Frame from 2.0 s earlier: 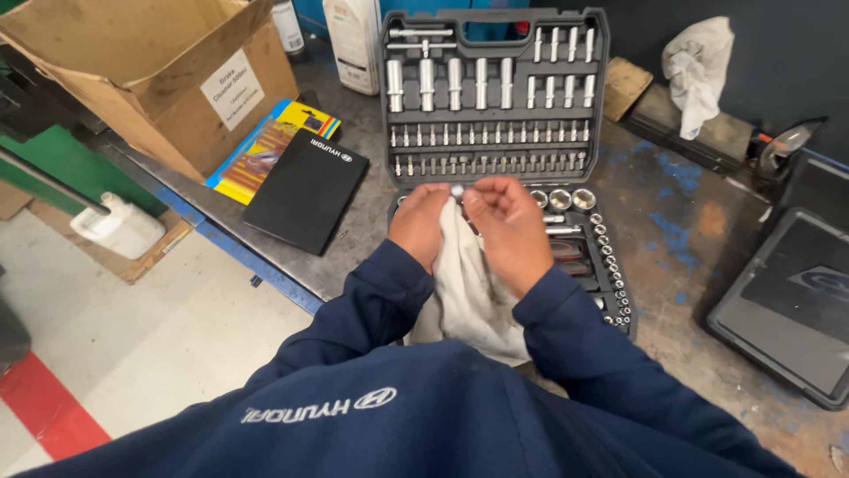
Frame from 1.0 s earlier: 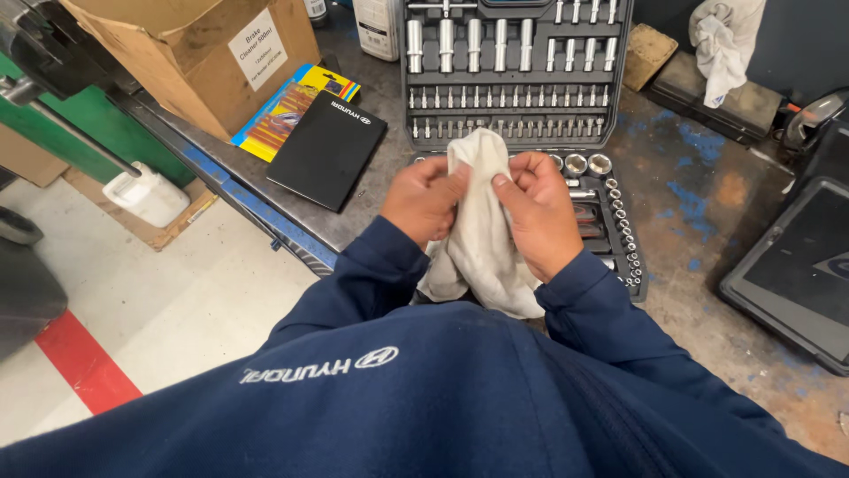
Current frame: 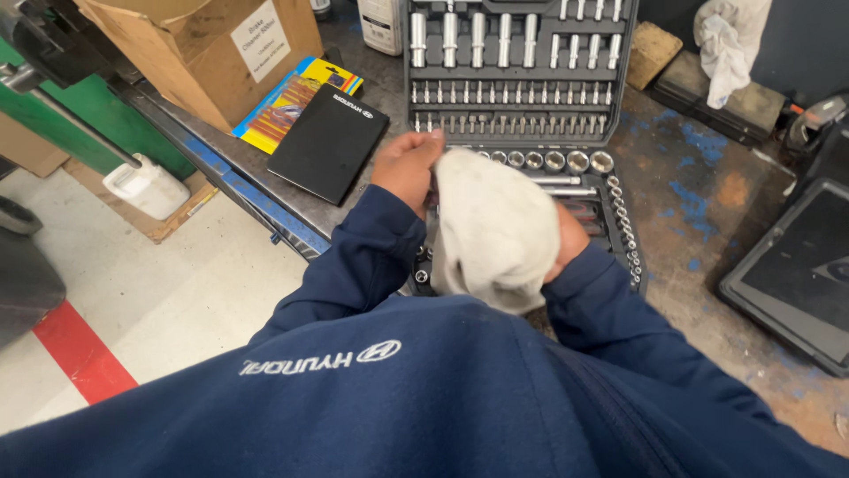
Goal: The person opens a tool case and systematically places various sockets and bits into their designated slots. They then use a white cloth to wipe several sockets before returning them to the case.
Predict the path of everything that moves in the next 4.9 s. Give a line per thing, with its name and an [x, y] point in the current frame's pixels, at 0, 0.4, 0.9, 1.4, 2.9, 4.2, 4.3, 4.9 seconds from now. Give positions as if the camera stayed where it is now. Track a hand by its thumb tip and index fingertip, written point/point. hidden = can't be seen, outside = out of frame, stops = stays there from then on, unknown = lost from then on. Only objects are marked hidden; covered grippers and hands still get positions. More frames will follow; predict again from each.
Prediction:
white cloth: [494, 228] [487, 220] [480, 224] [480, 227] [484, 225] [493, 208] [497, 204] [486, 212]
short chrome socket: hidden [451, 152] [467, 155] [484, 159] [478, 145] [484, 138] [484, 136] [464, 137]
left hand: [435, 136]/[440, 147] [435, 142]/[444, 139] [464, 141]/[468, 157] [476, 158]/[477, 162] [464, 147]/[474, 141] [485, 155]/[478, 130] [482, 153]/[472, 124] [478, 152]/[470, 123]
right hand: [506, 186]/[470, 176] [504, 177]/[490, 158] [486, 185]/[481, 164] [486, 189]/[481, 175] [495, 172]/[486, 154] [534, 129]/[500, 130] [534, 132]/[504, 130] [496, 156]/[481, 135]

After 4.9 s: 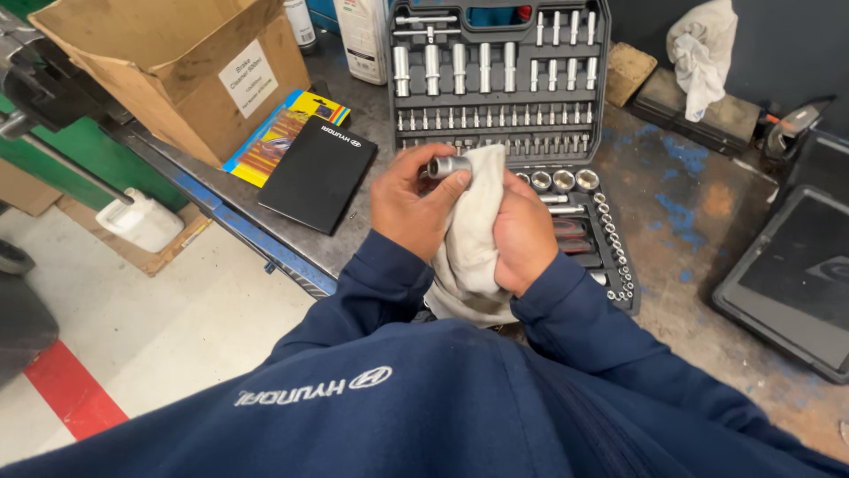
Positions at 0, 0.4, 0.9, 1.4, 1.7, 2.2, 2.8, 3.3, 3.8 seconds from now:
white cloth: [474, 236] [472, 241] [475, 253] [476, 254] [470, 268] [462, 271] [457, 266] [467, 260] [467, 263]
short chrome socket: [448, 166] [453, 177] [449, 189] [445, 186] [448, 192] [429, 202] [419, 170] [424, 168] [432, 175]
left hand: [463, 179]/[453, 152] [460, 183]/[459, 153] [455, 202]/[459, 172] [451, 198]/[451, 178] [445, 199]/[452, 191] [429, 204]/[439, 210] [427, 216]/[432, 212] [414, 175]/[417, 182] [426, 182]/[426, 186]
right hand: [481, 182]/[465, 163] [484, 168]/[463, 166] [468, 186]/[459, 192] [485, 186]/[490, 180] [456, 208]/[451, 196] [439, 202]/[430, 188] [430, 173]/[424, 160] [437, 171]/[429, 150] [435, 181]/[418, 162]

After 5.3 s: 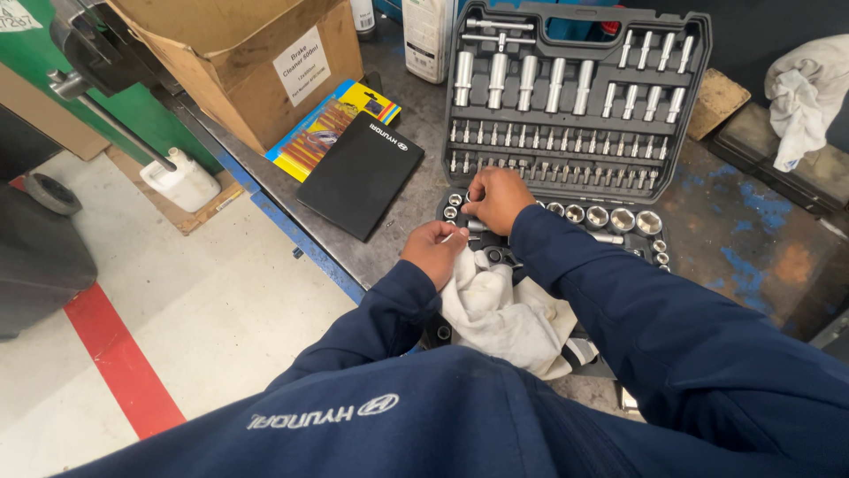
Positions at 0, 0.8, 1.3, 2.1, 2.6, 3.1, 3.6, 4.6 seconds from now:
white cloth: [501, 312] [495, 313] [502, 295] [538, 329] [518, 359] [518, 337] [505, 335] [522, 344]
short chrome socket: [455, 200] [462, 194] [466, 189] [471, 192] [495, 221] [491, 220] [486, 208] [503, 223]
left hand: [465, 230]/[465, 236] [459, 231]/[458, 237] [445, 186]/[470, 196] [449, 190]/[479, 200] [480, 202]/[488, 204] [483, 213]/[498, 210] [476, 193]/[489, 199] [484, 199]/[498, 224]
right hand: [466, 207]/[480, 199] [460, 206]/[442, 194] [478, 201]/[472, 180] [582, 231]/[566, 233] [516, 255]/[515, 237] [517, 243]/[522, 237] [489, 268]/[507, 231] [510, 269]/[524, 241]

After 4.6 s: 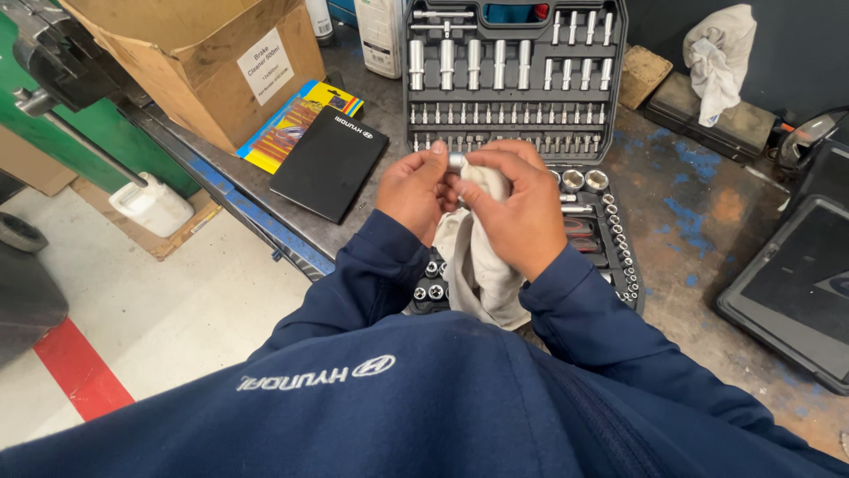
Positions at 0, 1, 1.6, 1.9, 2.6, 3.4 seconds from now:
white cloth: [480, 252] [484, 258] [491, 265] [492, 265] [477, 263] [478, 249]
short chrome socket: [455, 161] [457, 151] [491, 178] [480, 168] [463, 200] [467, 188]
left hand: [438, 146]/[452, 168] [470, 171]/[465, 135] [487, 191]/[501, 161] [477, 183]/[488, 156] [452, 183]/[456, 192] [457, 188]/[467, 176]
right hand: [463, 189]/[471, 164] [477, 185]/[465, 173] [494, 183]/[480, 174] [498, 185]/[483, 181] [468, 217]/[476, 191] [478, 174]/[471, 196]

